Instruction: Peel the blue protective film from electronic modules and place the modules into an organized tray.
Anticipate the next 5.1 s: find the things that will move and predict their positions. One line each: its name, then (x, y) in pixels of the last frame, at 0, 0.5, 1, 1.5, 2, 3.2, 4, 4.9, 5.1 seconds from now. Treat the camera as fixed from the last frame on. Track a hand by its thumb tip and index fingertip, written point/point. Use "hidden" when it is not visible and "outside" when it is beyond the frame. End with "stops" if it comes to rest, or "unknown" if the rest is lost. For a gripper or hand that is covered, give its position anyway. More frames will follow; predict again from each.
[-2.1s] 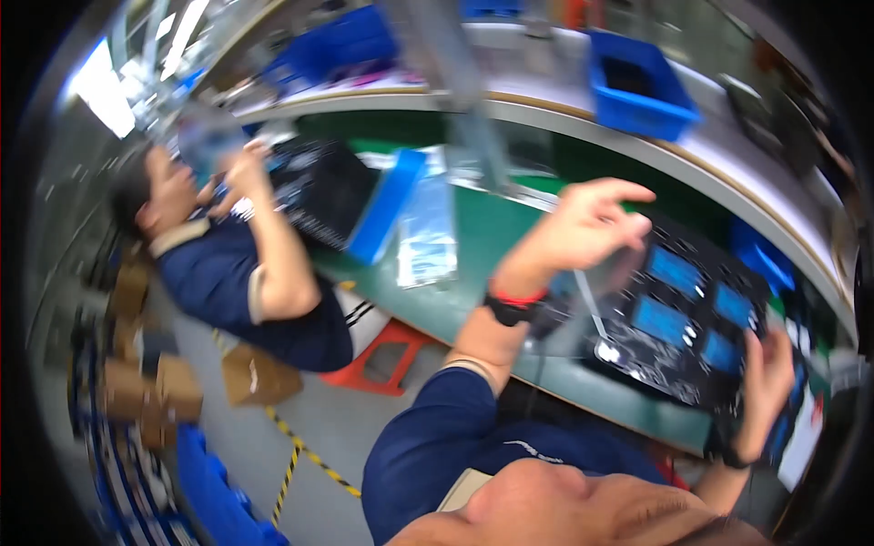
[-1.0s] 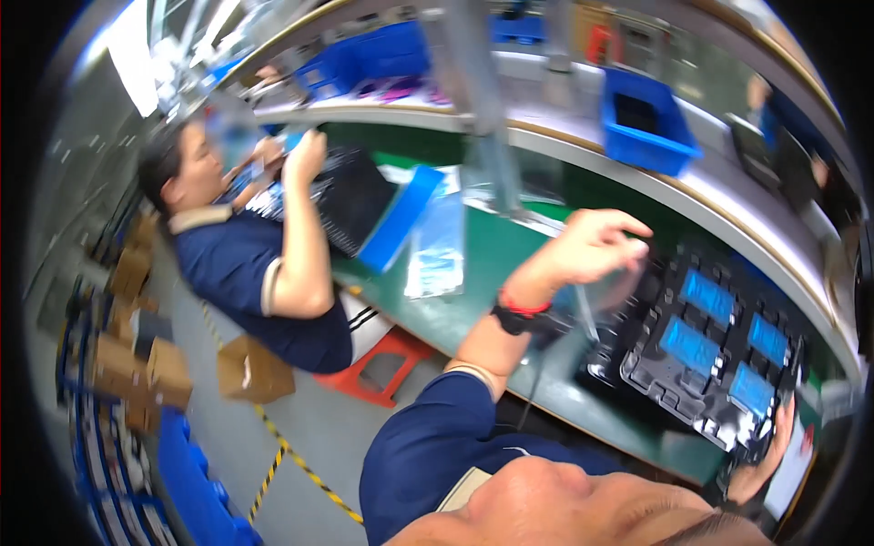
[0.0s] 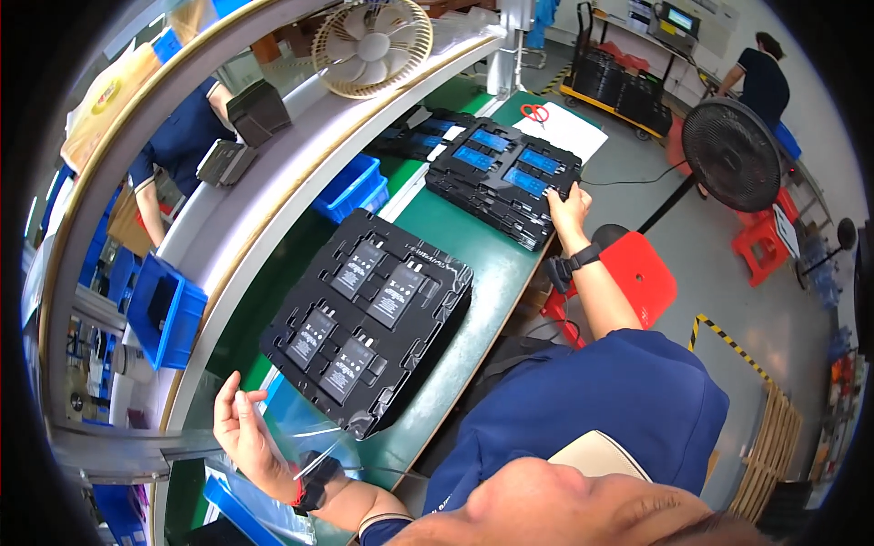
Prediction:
clear backing sheet: (303, 434) (304, 431) (405, 430) (558, 229) hidden hidden hidden hidden hidden
left hand: (235, 393)/(231, 374) (238, 390)/(234, 373) (373, 422)/(371, 415) (284, 384)/(269, 375) (312, 396)/(291, 378) (305, 356)/(284, 346) (304, 361)/(302, 359) (347, 382)/(335, 367) (360, 386)/(351, 377)
right hand: (548, 193)/(574, 184) (543, 204)/(580, 191) (432, 443)/(366, 403) (600, 225)/(590, 224) (551, 282)/(549, 287) (374, 265)/(361, 250) (371, 268)/(365, 263) (408, 286)/(398, 282) (421, 291)/(398, 289)

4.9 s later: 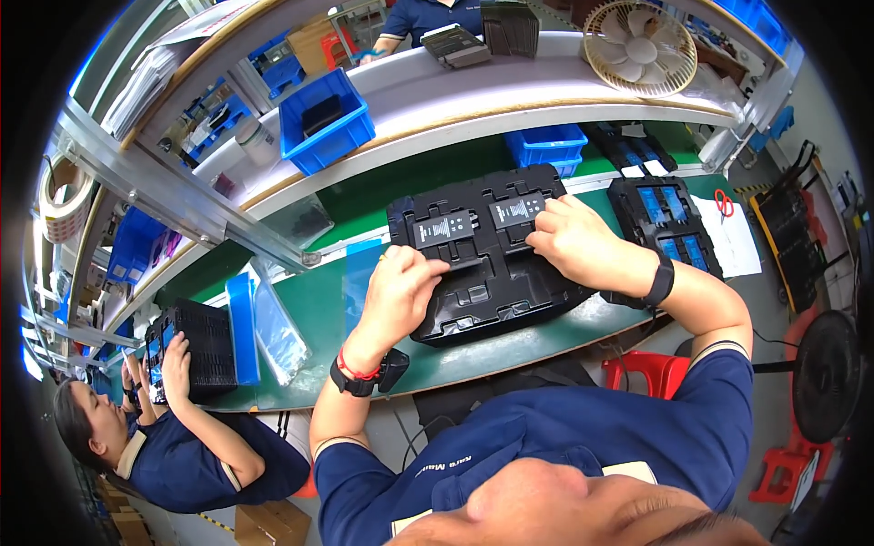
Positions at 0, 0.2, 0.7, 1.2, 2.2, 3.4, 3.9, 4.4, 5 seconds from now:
clear backing sheet with blue films: (361, 280) (361, 280) (361, 280) (361, 280) (382, 349) (464, 213) (422, 216) (434, 236) (362, 208)
left hand: (440, 288)/(442, 269) (448, 300)/(448, 287) (454, 284)/(436, 236) (391, 356)/(359, 317) (363, 401)/(369, 388) (387, 214)/(337, 178) (445, 260)/(437, 209) (464, 269)/(463, 231) (360, 223)/(347, 205)
right hand: (548, 255)/(543, 247) (554, 268)/(538, 252) (554, 279)/(539, 242) (568, 294)/(564, 261) (560, 288)/(552, 255) (492, 234)/(495, 197) (479, 249)/(479, 227) (526, 242)/(524, 235) (532, 177)/(541, 179)

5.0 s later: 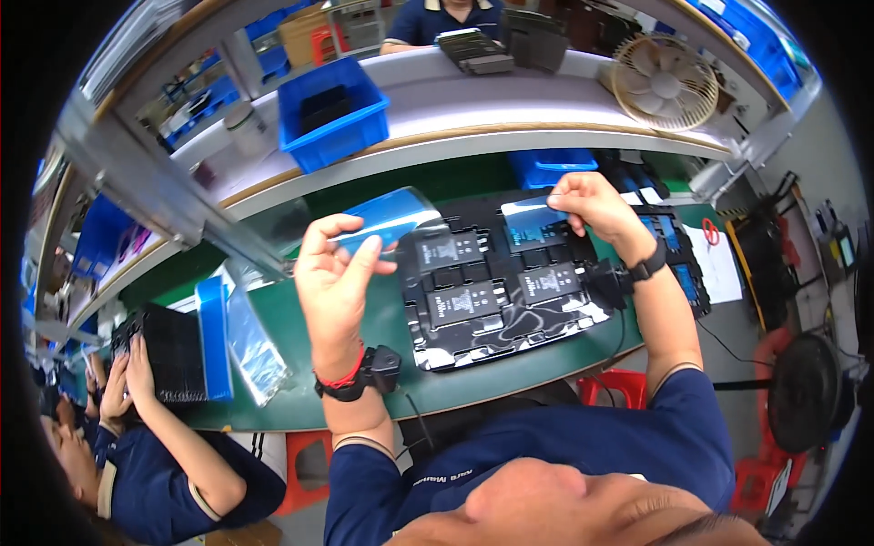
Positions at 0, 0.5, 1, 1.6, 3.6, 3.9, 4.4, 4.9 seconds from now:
clear backing sheet with blue films: (385, 222) (394, 222) (397, 221) (398, 220) (412, 240) (414, 239) (437, 249) (381, 241)
blue protective film piece: (533, 218) (533, 233) stops
left hand: (375, 238)/(359, 215) (381, 237)/(360, 201) (382, 237)/(367, 205) (384, 236)/(370, 206) (394, 254)/(394, 227) (399, 254)/(398, 227) (424, 260)/(419, 236) (393, 263)/(376, 261)
right hand: (550, 201)/(557, 204) (548, 216)/(557, 219) (549, 217)/(557, 220) (543, 224)/(555, 224) (560, 269)/(573, 273) (558, 271)/(570, 275) (513, 267)/(519, 214) (488, 221)/(495, 215)

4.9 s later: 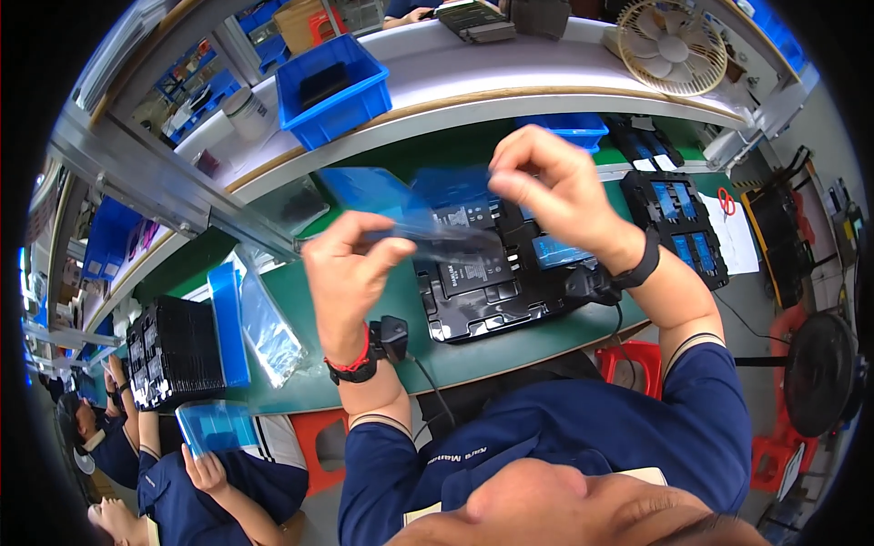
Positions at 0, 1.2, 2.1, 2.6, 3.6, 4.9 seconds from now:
clear backing sheet with blue films: (389, 212) (317, 205) (327, 206) (328, 201) (393, 223) (302, 202)
blue protective film piece: (453, 187) (458, 219) (461, 218) (462, 219) hidden (464, 219)
blue protective film piece: hidden hidden hidden hidden (423, 216) (475, 270)
left hand: (402, 233)/(385, 232) (311, 234)/(307, 215) (316, 230)/(311, 213) (321, 232)/(317, 213) (403, 231)/(395, 186) (290, 237)/(285, 217)
right hand: (496, 184)/(503, 178) (474, 204)/(484, 205) (474, 203)/(485, 204) (474, 203)/(486, 203) (454, 226)/(443, 194) (494, 254)/(507, 257)

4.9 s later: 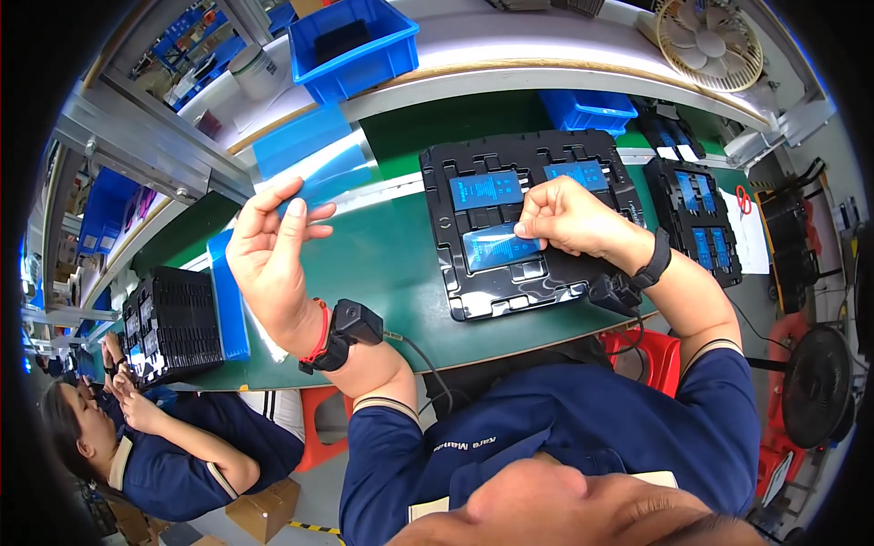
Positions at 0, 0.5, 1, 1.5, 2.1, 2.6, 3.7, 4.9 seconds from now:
black plastic module tray: (533, 218) (533, 218) (533, 218) (540, 213) (633, 205) (703, 222) stops
clear backing sheet with blue films: (311, 164) (313, 158) (321, 156) (324, 157) (333, 146) (377, 163) (456, 182) (423, 192)
blue protective film piece: (575, 175) (575, 175) (575, 175) (575, 175) (669, 172) (706, 193) hidden hidden
blue protective film piece: (573, 227) (573, 227) (573, 227) (573, 227) (670, 230) (724, 244) hidden hidden
blue protective film piece: (486, 190) (486, 190) (486, 190) (486, 190) (579, 156) (689, 195) hidden hidden
blue protective film piece: (500, 246) (499, 248) (505, 247) (505, 247) (584, 217) (709, 251) hidden hidden
left hand: (296, 203)/(291, 181) (306, 198)/(300, 176) (305, 197)/(302, 175) (303, 197)/(303, 177) (319, 188)/(305, 151) (349, 179)/(342, 154) (430, 182)/(430, 166) (377, 171)/(368, 148)
right hand: (517, 230)/(530, 234) (515, 238)/(530, 236) (631, 201)/(647, 191) (621, 212)/(637, 203) (715, 226)/(707, 206) (715, 273)/(723, 280) (629, 210)/(632, 176) (584, 157)/(597, 161)

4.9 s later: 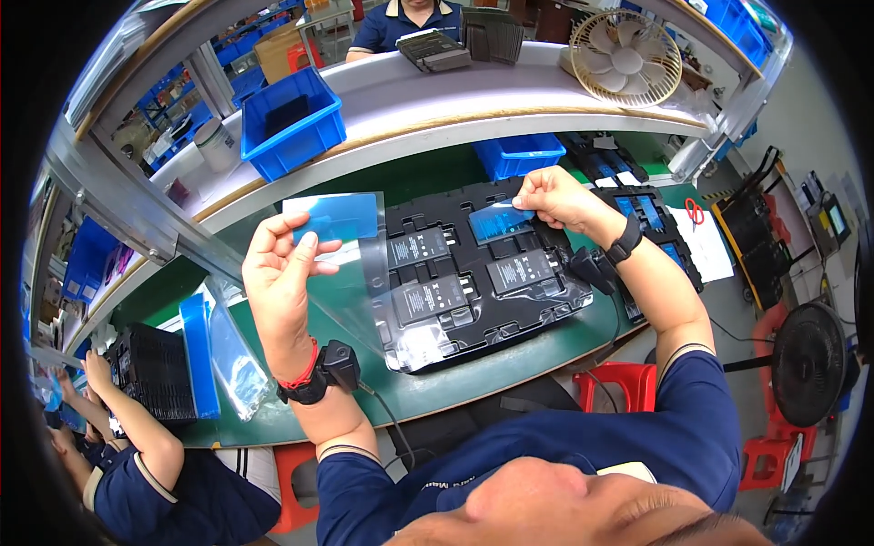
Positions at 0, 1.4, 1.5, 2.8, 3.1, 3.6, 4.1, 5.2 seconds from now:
clear backing sheet with blue films: (352, 253) (396, 267) (401, 275) (422, 340) (404, 334) (396, 338) (396, 337) (576, 361)
blue protective film piece: hidden (400, 230) (403, 231) (456, 269) (521, 246) (519, 271) stops
left hand: (311, 236)/(304, 216) (376, 243)/(361, 208) (391, 247)/(376, 209) (444, 279)/(459, 292) (407, 272)/(413, 239) (381, 263)/(388, 236) (383, 264)/(388, 238) (510, 407)/(486, 357)
right hand: (513, 202)/(526, 203) (460, 238)/(464, 214) (435, 269)/(431, 246) (497, 255)/(489, 232) (543, 231)/(552, 232) (538, 253)/(550, 252) (537, 254)/(550, 254) (608, 336)/(596, 335)

